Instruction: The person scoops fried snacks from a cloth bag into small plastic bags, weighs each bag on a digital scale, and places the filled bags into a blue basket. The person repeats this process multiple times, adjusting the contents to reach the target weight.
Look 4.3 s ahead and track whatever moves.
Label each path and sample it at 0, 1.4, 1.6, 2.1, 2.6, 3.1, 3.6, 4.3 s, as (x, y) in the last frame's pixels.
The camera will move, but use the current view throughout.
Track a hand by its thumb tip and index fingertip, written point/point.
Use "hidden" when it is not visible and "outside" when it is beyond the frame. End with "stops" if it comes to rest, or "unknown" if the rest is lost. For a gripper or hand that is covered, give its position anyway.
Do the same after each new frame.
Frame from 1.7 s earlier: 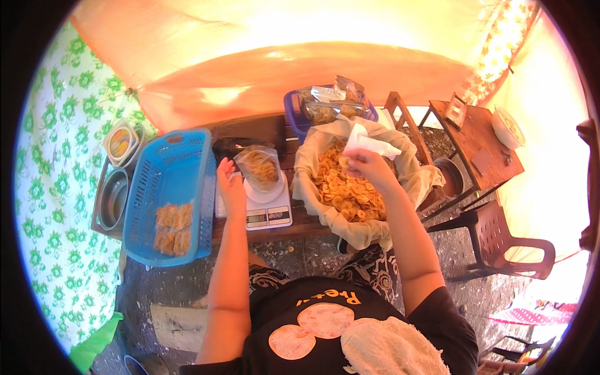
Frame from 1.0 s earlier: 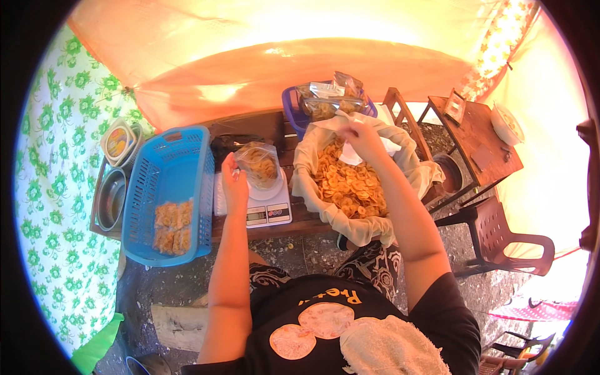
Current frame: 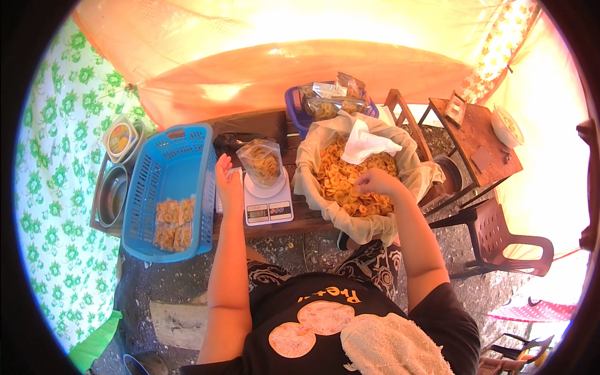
fried banana chip: hidden hidden hidden (353, 182) (276, 139) hidden hidden hidden
left hand: (236, 173)/(225, 155) (272, 170)/(270, 156) (335, 181)/(338, 168) (344, 183)/(346, 177) (261, 144)/(262, 130) (250, 140)/(249, 133) (230, 153)/(230, 144) (353, 176)/(356, 174)
right hand: (358, 190)/(358, 188) (349, 190)/(346, 184) (356, 179)/(355, 177) (360, 185)/(358, 179) (282, 137)/(281, 136) (262, 136)/(257, 130) (314, 134)/(310, 130) (365, 177)/(362, 174)

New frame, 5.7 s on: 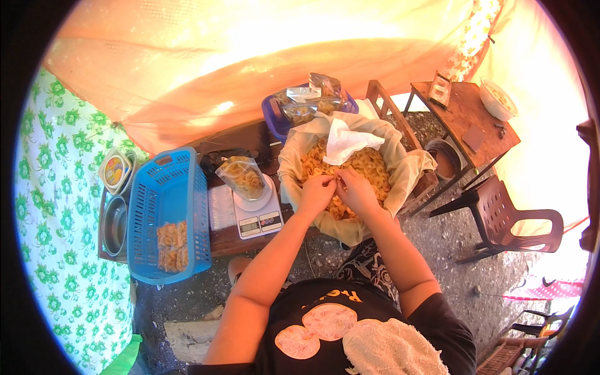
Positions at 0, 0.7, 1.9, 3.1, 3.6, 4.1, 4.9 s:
left hand: (333, 181)/(334, 179) (333, 171)/(334, 170) (328, 172)/(329, 173) (342, 178)/(346, 174) (324, 174)/(327, 167) (330, 185)/(330, 181) (318, 178)/(309, 159)
right hand: (339, 183)/(338, 174) (344, 172)/(338, 165) (350, 174)/(347, 162) (356, 175)/(355, 177) (353, 192)/(350, 186) (358, 178)/(355, 180) (318, 172)/(318, 172)

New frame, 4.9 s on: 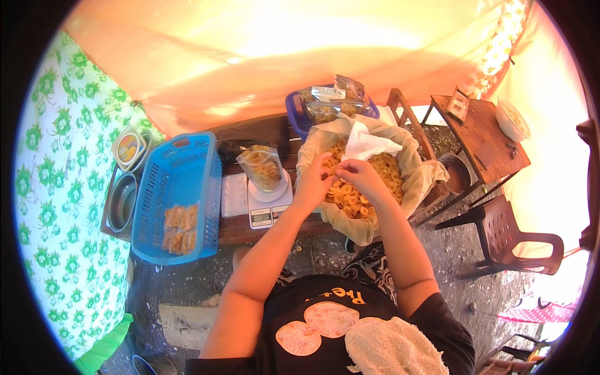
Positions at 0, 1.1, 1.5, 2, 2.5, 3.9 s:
white paper towel: (367, 143) (374, 154) (346, 156) stops
left hand: (336, 176)/(329, 157) (305, 185)/(306, 175) (344, 189)/(346, 177) (363, 175)/(365, 161) (361, 170)/(363, 166) (240, 171)/(231, 160)
right hand: (336, 170)/(336, 170) (375, 164)/(386, 155) (363, 184)/(361, 175) (380, 166)/(375, 164) (374, 164)/(371, 160) (345, 128)/(347, 127)

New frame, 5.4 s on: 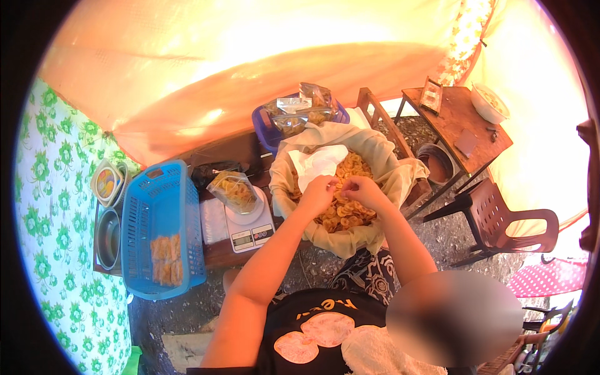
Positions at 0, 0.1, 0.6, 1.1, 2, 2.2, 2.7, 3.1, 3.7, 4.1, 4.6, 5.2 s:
fried banana chip: hidden hidden hidden hidden hidden hidden hidden (354, 176) (261, 149) hidden hidden hidden
left hand: (334, 187)/(336, 182) (334, 186)/(337, 183) (334, 191)/(334, 188) (328, 193)/(328, 184) (221, 194)/(211, 179) (218, 196)/(210, 181) (211, 198)/(203, 184) (212, 197)/(204, 182) (218, 198)/(209, 184) (220, 190)/(220, 185) (215, 188)/(219, 186) (220, 194)/(220, 191)
right hand: (341, 196)/(343, 191) (344, 191)/(345, 187) (341, 186)/(338, 180) (342, 190)/(337, 180) (230, 173)/(224, 169) (313, 148)/(309, 145) (343, 185)/(346, 176) (355, 172)/(351, 176) (267, 156)/(267, 150) (253, 171)/(249, 166) (248, 182)/(250, 180) (281, 173)/(283, 165)

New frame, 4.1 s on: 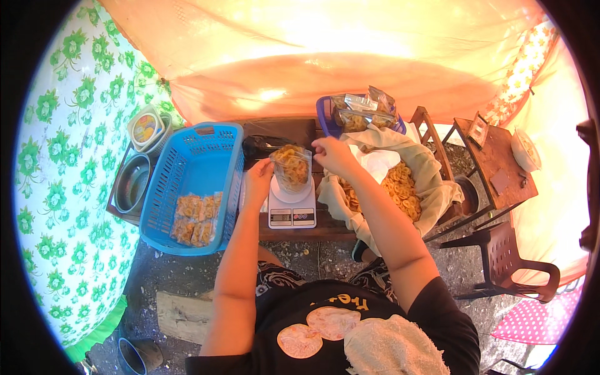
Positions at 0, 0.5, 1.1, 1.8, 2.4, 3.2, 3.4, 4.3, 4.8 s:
left hand: (273, 164)/(273, 159) (271, 160)/(274, 159) (271, 168)/(271, 165) (270, 177)/(268, 160) (261, 174)/(256, 160) (391, 189)/(390, 182) stops
right hand: (314, 153)/(310, 149) (306, 163)/(308, 162) (340, 162)/(342, 156) (383, 203)/(389, 189) (403, 192)/(396, 189) (405, 183)/(395, 181) (402, 185)/(393, 178) (393, 189)/(393, 180) (402, 191)/(399, 184)

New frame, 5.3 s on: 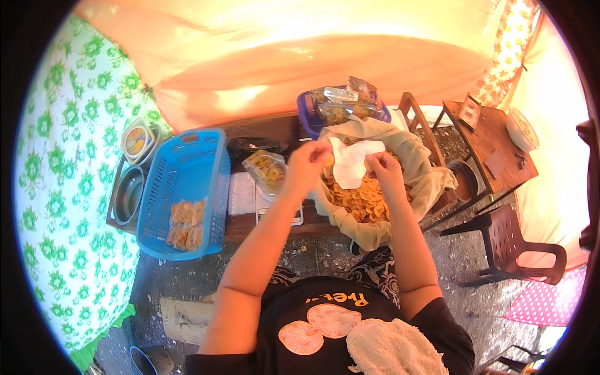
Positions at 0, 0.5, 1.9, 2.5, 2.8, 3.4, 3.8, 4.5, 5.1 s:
fried banana chip: (329, 159) (258, 146) hidden hidden hidden hidden hidden hidden hidden
fried banana chip: (369, 166) (273, 142) hidden hidden hidden hidden hidden hidden hidden
fried banana chip: hidden hidden (383, 174) (374, 171) (369, 169) (355, 169) (349, 170) hidden hidden
left hand: (326, 155)/(327, 149) (254, 139)/(255, 134) (236, 169)/(233, 156) (312, 172)/(315, 159) (367, 169)/(366, 165) (352, 168)/(352, 165) (344, 169)/(345, 167) (256, 148)/(259, 142) (245, 168)/(247, 150)
right hand: (367, 157)/(368, 160) (278, 139)/(276, 135) (386, 173)/(382, 172) (379, 170)/(377, 168) (375, 172)/(373, 170) (378, 179)/(376, 176) (376, 182)/(377, 182) (353, 168)/(357, 166) (298, 140)/(296, 136)

